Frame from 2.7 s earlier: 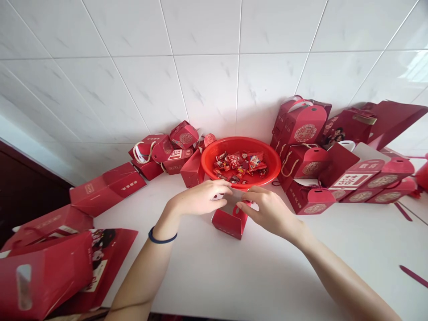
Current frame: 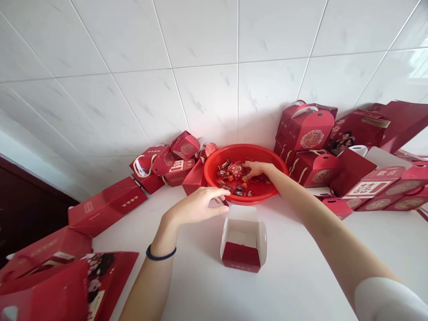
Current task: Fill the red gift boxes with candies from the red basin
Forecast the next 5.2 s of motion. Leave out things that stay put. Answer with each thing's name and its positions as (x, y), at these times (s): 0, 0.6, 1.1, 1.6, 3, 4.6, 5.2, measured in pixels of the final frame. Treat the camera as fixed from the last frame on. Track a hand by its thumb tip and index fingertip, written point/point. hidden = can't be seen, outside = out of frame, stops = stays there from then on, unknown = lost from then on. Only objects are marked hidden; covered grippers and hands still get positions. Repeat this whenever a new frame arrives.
handful of red wrapped candies: hidden hidden hidden (244, 168) (257, 228) (233, 256) (233, 256)
left hand: (230, 209)/(233, 197) (237, 190)/(240, 194) (235, 190)/(232, 202) (236, 190)/(231, 202) (236, 194)/(238, 192) unknown

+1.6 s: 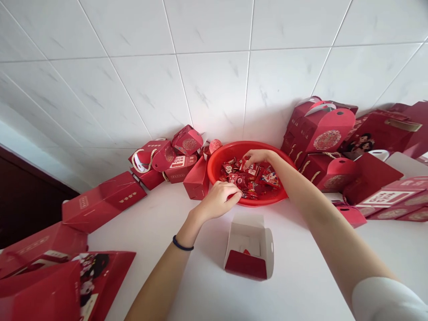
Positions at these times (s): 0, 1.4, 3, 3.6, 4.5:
small red gift box with white interior: (248, 252) (248, 252) (247, 261) (245, 256) (252, 250)
handful of red wrapped candies: (250, 169) (272, 246) (246, 284) (246, 284) hidden
left hand: (241, 192)/(235, 205) (242, 199)/(244, 195) unknown
right hand: (241, 171)/(242, 167) (254, 233)/(256, 237) (257, 220)/(251, 219) (262, 267)/(265, 255) (271, 247)/(274, 220)

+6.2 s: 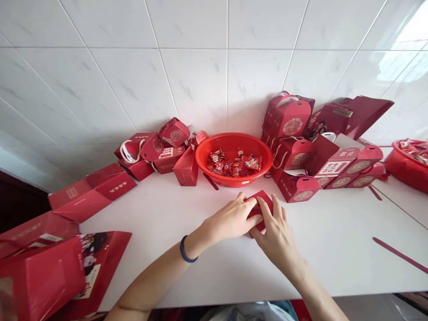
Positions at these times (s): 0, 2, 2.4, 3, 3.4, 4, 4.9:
red gift box with red cord handles: (174, 133) (174, 133) (174, 133) (179, 132) (191, 128) (241, 205) (246, 210)
left hand: (263, 215)/(259, 212) (224, 172)/(226, 170) (188, 157)/(184, 149) (187, 132)/(187, 125) (191, 113)/(190, 112) (226, 193)/(233, 200) (240, 218)/(248, 212)

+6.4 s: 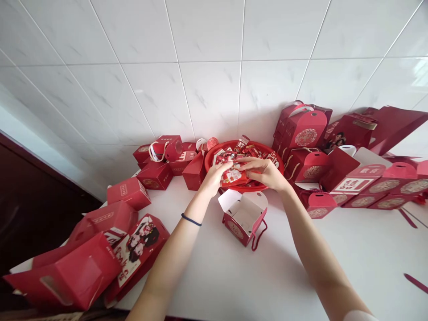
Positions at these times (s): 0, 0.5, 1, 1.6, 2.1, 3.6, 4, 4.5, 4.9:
red and white candy packet: (232, 176) (216, 166) (217, 167) (218, 168) (218, 168) (226, 177) (247, 195) (245, 217) (245, 217)
small red wrapped candies: hidden hidden hidden hidden (245, 169) (242, 218) (242, 218) hidden hidden
left hand: (234, 160)/(234, 164) (216, 156)/(214, 155) (217, 157)/(217, 156) (218, 158)/(219, 156) (218, 158)/(217, 157) (227, 164)/(229, 163) (247, 176)/(247, 179) (242, 183)/(241, 182) (232, 194)/(225, 197)
right hand: (248, 173)/(238, 169) (228, 173)/(230, 169) (245, 174)/(244, 172) (242, 186)/(243, 180) (238, 172)/(238, 172) (244, 176)/(247, 181) (250, 182)/(253, 181) (251, 196)/(249, 200) (237, 212)/(244, 223)

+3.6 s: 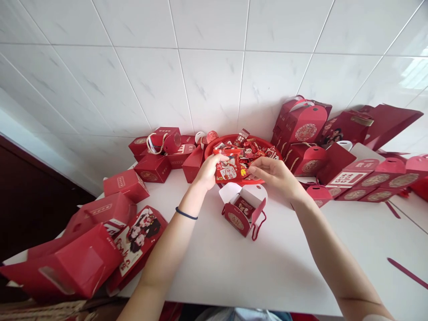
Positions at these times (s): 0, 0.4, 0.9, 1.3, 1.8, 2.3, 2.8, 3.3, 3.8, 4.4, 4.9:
red gift box with red cord handles: (243, 211) (243, 211) (243, 211) (242, 214) (245, 215) (247, 218) (246, 219) (247, 218) (251, 219) (283, 221) (312, 219)
red and white candy packet: (228, 169) (248, 187) (246, 208) (246, 208) (246, 208) hidden hidden hidden hidden hidden hidden
left hand: (228, 157)/(230, 156) (248, 168)/(248, 172) (243, 175)/(242, 174) (233, 186)/(226, 190) (224, 202)/(226, 197) (242, 236)/(245, 215) (243, 215)/(244, 207) (246, 217)/(241, 205) (252, 211)/(254, 199) (302, 239)/(311, 214) (290, 222)/(298, 205)
right hand: (246, 168)/(248, 173) (252, 174)/(254, 173) (252, 188)/(249, 192) (238, 204)/(245, 214) (261, 203)/(265, 192) (259, 207)/(256, 200) (267, 198)/(268, 205) (272, 203)/(272, 198) (247, 223)/(245, 211) (279, 209)/(274, 207) (333, 204)/(326, 204)

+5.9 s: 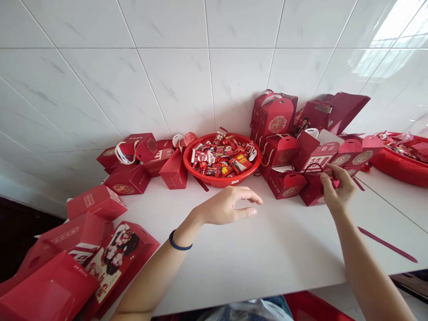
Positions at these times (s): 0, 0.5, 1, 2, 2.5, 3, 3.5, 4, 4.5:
red gift box with gold cord handles: (142, 148) (142, 148) (142, 148) (140, 149) (168, 157) (216, 172) (232, 221) (232, 219) (229, 224)
left hand: (258, 212)/(262, 207) (256, 215)/(261, 211) (255, 216)/(260, 212) (144, 142)/(133, 137) unknown
right hand: (321, 171)/(325, 170) (313, 186)/(330, 181) (312, 186)/(336, 179) (279, 186)/(281, 177) (258, 197)/(254, 186) (253, 203)/(247, 192) (259, 201)/(250, 187) (247, 215)/(239, 206) (242, 228)/(245, 234)

